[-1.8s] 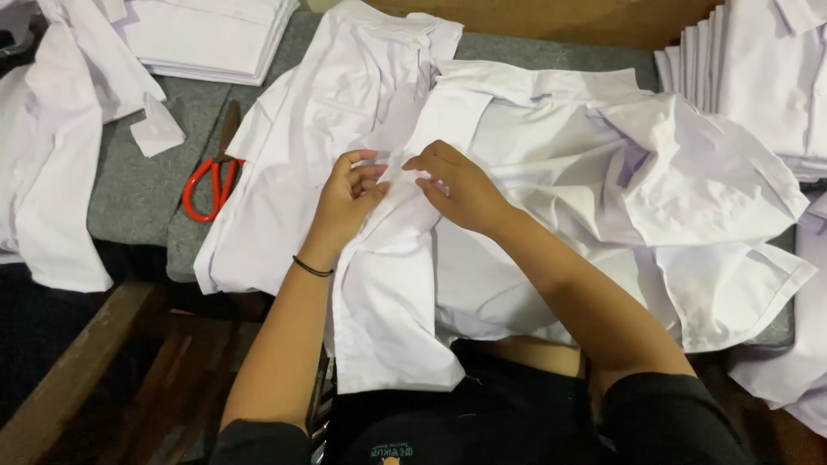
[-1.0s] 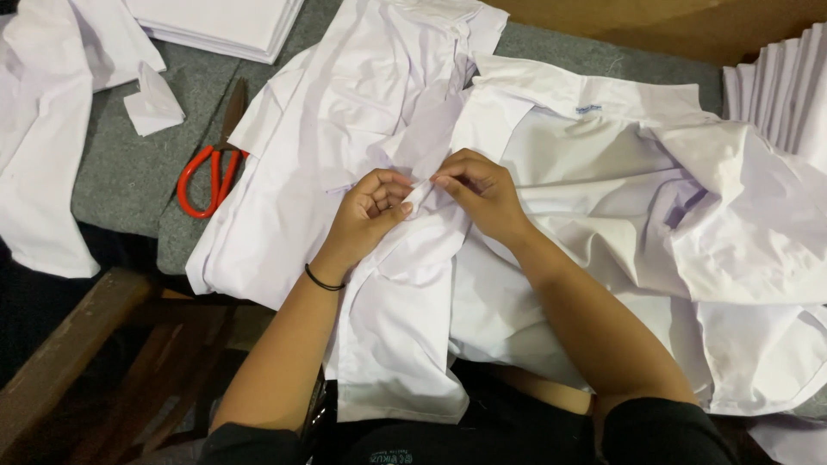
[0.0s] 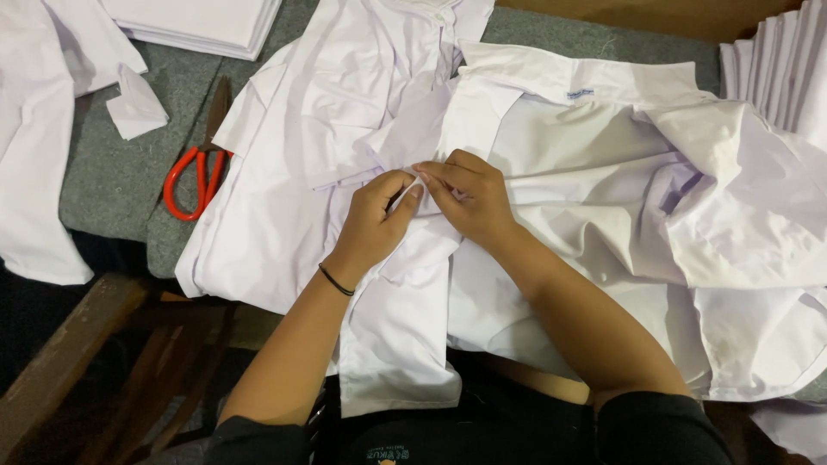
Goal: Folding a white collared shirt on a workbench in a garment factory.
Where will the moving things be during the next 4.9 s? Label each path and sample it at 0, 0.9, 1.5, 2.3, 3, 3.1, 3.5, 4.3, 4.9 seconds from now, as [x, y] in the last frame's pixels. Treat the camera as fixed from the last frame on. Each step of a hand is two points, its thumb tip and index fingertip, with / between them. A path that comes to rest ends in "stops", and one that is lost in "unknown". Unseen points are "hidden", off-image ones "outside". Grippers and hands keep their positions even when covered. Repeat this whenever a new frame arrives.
left hand: [418, 188]/[420, 198] [416, 191]/[414, 195] [409, 192]/[408, 201] [419, 192]/[416, 199] [414, 195]/[413, 205] [413, 197]/[413, 206] [413, 201]/[412, 209] stops
right hand: [426, 174]/[418, 168] [431, 187]/[426, 184] [441, 180]/[434, 181] [419, 186]/[413, 181] [429, 194]/[427, 195] [429, 196]/[425, 199] [428, 197]/[422, 203] [524, 101]/[535, 101] [490, 65]/[481, 46]

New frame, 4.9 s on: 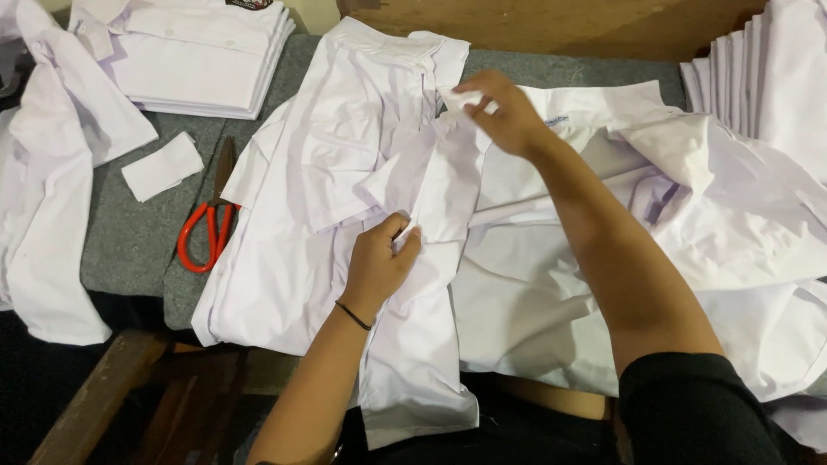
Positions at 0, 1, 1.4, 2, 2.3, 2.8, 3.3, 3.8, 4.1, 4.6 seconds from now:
white collared shirt with pocket badge: [558, 252] [587, 253] [589, 252] [577, 242] [572, 248] [578, 241] stops
left hand: [416, 233]/[405, 246] [439, 240]/[417, 232] [456, 156]/[444, 150] [455, 174]/[476, 141] [456, 173]/[461, 121] [480, 180]/[467, 153] [480, 171]/[465, 164] [479, 167]/[470, 169] [474, 166]/[469, 158] [474, 169]/[479, 143]
right hand: [469, 106]/[458, 92] [491, 151]/[491, 148] [501, 152]/[503, 147] [529, 67]/[520, 68] [467, 161]/[487, 122] [490, 149]/[510, 125] [474, 164]/[468, 144] [498, 140]/[498, 142] [538, 111]/[538, 113] [560, 76]/[564, 56]

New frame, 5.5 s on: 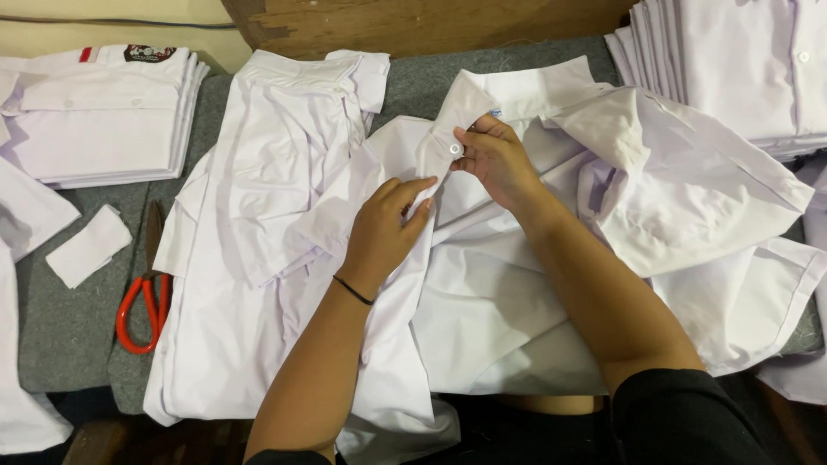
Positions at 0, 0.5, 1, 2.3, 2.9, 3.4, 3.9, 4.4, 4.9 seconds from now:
white collared shirt with pocket badge: [536, 248] [543, 246] [534, 244] [519, 242] [520, 240] [530, 256] [552, 281] [565, 293] [534, 280]
left hand: [427, 203]/[433, 181] [414, 241]/[411, 200] [413, 261]/[394, 250] [399, 202]/[379, 172] [420, 253]/[407, 220] [359, 442]/[374, 413] [434, 323]/[432, 289] [477, 265]/[460, 192] [381, 189]/[371, 179]
right hand: [458, 133]/[458, 138] [475, 115]/[477, 115] [521, 88]/[524, 94] [422, 171]/[424, 144] [429, 156]/[429, 142] [415, 179]/[431, 203] [446, 294]/[456, 296] [477, 381]/[491, 372] [715, 182]/[764, 151]

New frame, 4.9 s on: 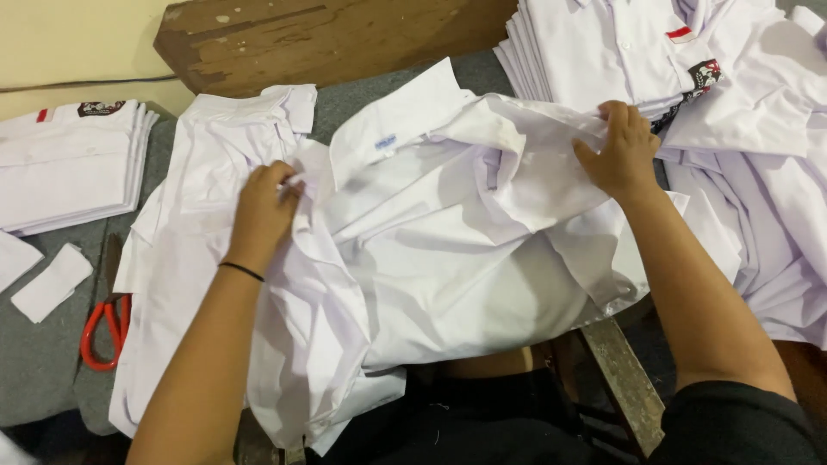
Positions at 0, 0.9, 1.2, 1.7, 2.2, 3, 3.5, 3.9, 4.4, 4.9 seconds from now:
white collared shirt with pocket badge: [446, 245] [366, 264] [363, 268] [369, 272] [376, 273] [375, 268] [375, 268] [376, 272] [374, 269] [368, 270]
left hand: [302, 184]/[294, 177] [416, 245]/[400, 230] [406, 245]/[386, 214] [384, 233]/[385, 230] [399, 229]/[400, 214] [408, 243]/[389, 220] [407, 246]/[389, 223] [403, 246]/[384, 222] [386, 223]/[377, 215] [377, 229]/[345, 209]
right hand: [578, 146]/[605, 116] [431, 334]/[423, 318] [397, 406]/[389, 361] outside [509, 207]/[530, 191] [519, 172]/[511, 159] [485, 222]/[482, 214] [522, 173]/[527, 172] [473, 219]/[468, 196] [440, 226]/[441, 224]

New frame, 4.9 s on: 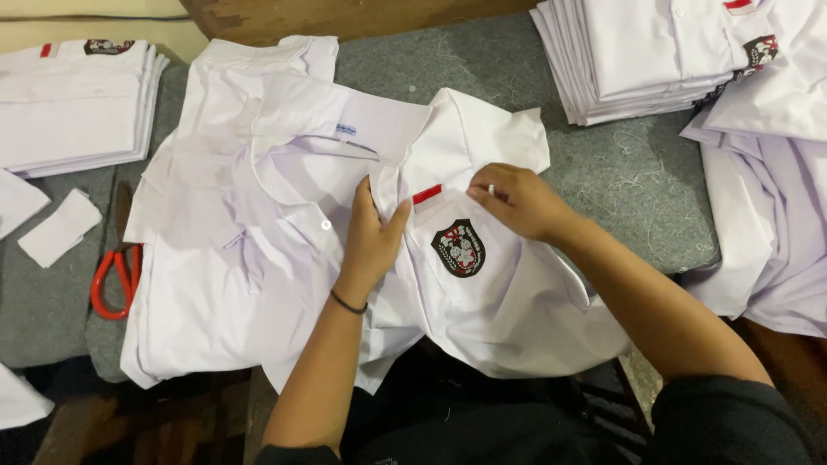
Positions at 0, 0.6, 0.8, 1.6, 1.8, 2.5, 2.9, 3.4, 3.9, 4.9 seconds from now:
white collared shirt with pocket badge: [394, 235] [405, 244] [408, 243] [502, 204] [475, 229] [460, 252] [459, 235] [448, 227] [446, 229] [442, 225]
left hand: [408, 192]/[373, 170] [353, 213]/[353, 175] [412, 224]/[408, 205] [445, 306]/[446, 274] [407, 344]/[415, 319] [448, 149]/[425, 111] [436, 115]/[419, 99] [420, 118]/[409, 111] [417, 123]/[416, 104] [412, 135]/[418, 109]
right hand: [472, 193]/[473, 192] [394, 182]/[396, 167] [396, 181]/[400, 169] outside outside [453, 130]/[429, 117] [442, 85]/[450, 106] [443, 131]/[462, 142] [449, 111]/[444, 123] [432, 118]/[442, 124]

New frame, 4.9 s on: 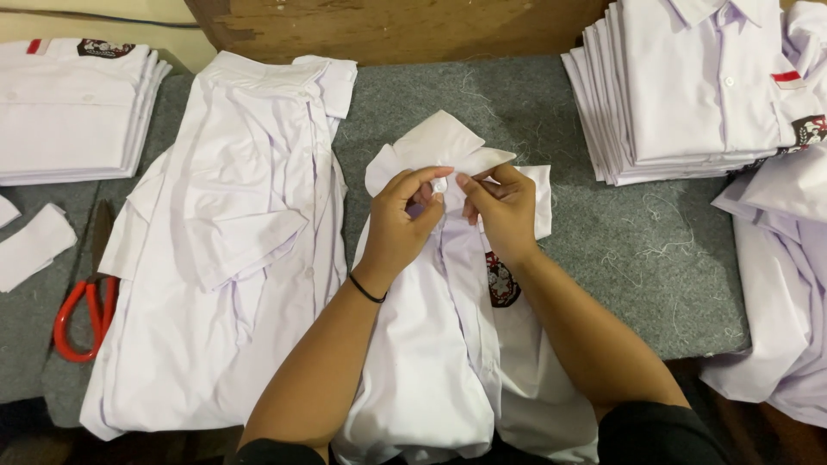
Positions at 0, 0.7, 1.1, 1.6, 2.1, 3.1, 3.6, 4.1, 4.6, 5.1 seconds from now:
left hand: [438, 198]/[450, 171] [436, 190]/[428, 164] [439, 196]/[436, 166] [440, 193]/[436, 167] [440, 191]/[434, 176] [441, 184]/[436, 184] [444, 187]/[440, 181] [444, 186]/[449, 179] [439, 188]/[432, 169] [388, 181]/[411, 149]
right hand: [461, 177]/[471, 183] [451, 181]/[456, 178] [453, 178]/[457, 175] [448, 183]/[447, 191] [447, 183]/[440, 182] [448, 187]/[448, 181] [441, 193]/[455, 184] [454, 188]/[463, 182] [448, 192]/[450, 192] [424, 228]/[426, 238]

